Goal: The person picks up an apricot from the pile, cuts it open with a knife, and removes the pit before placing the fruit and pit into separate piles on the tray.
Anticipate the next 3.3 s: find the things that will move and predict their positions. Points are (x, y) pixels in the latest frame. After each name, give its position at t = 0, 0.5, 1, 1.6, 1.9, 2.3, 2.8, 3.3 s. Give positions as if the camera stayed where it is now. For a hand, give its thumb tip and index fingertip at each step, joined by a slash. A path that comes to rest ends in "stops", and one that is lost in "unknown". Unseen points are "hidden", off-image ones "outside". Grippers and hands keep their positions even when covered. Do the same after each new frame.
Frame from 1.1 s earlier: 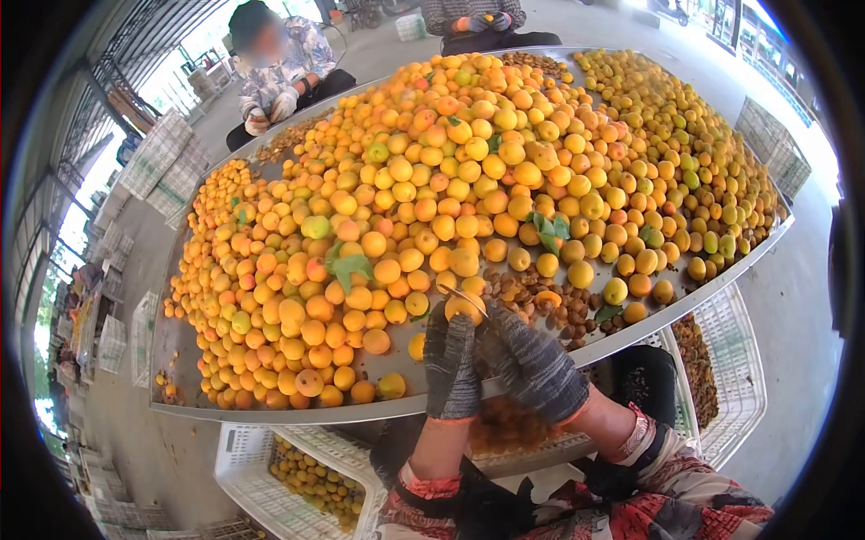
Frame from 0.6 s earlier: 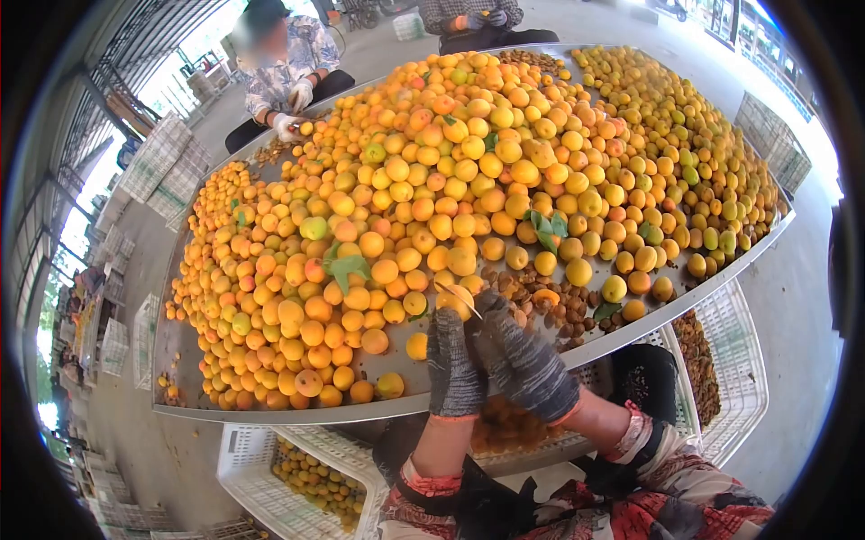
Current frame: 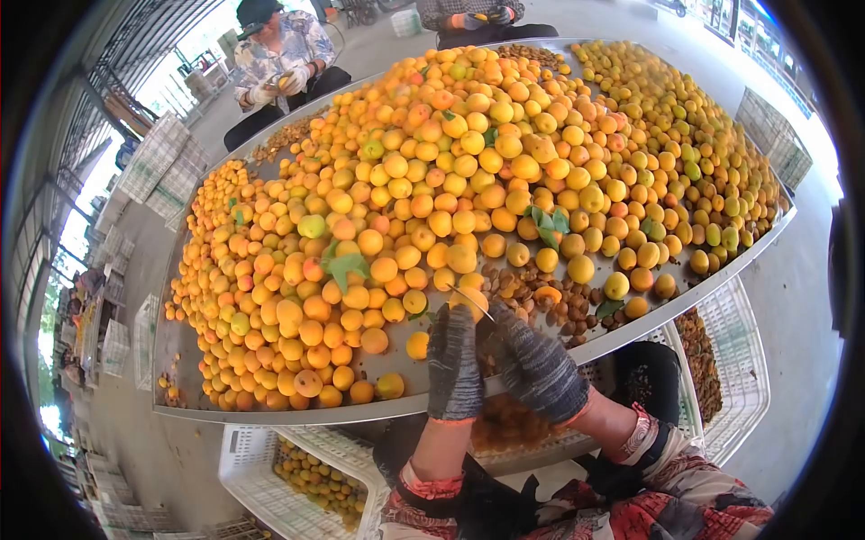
orange apricot: (468, 305) (481, 314) (487, 324) (480, 326) (479, 329) (464, 319) (460, 320) (471, 321)
small knife: (478, 306) (488, 302) (496, 323) (492, 328) (486, 331) (504, 333) (497, 334) (493, 329)
left hand: (458, 315)/(463, 309) (490, 329)/(480, 305) (506, 337)/(494, 313) (498, 326)/(489, 311) (486, 330)/(482, 316) (477, 319)/(476, 308) (434, 304)/(472, 304) (436, 305)/(485, 308)
right hand: (503, 360)/(494, 326) (525, 356)/(514, 323) (530, 362)/(510, 333) (525, 365)/(508, 334) (521, 372)/(504, 344) (537, 367)/(526, 342) (533, 375)/(525, 356) (523, 369)/(515, 346)

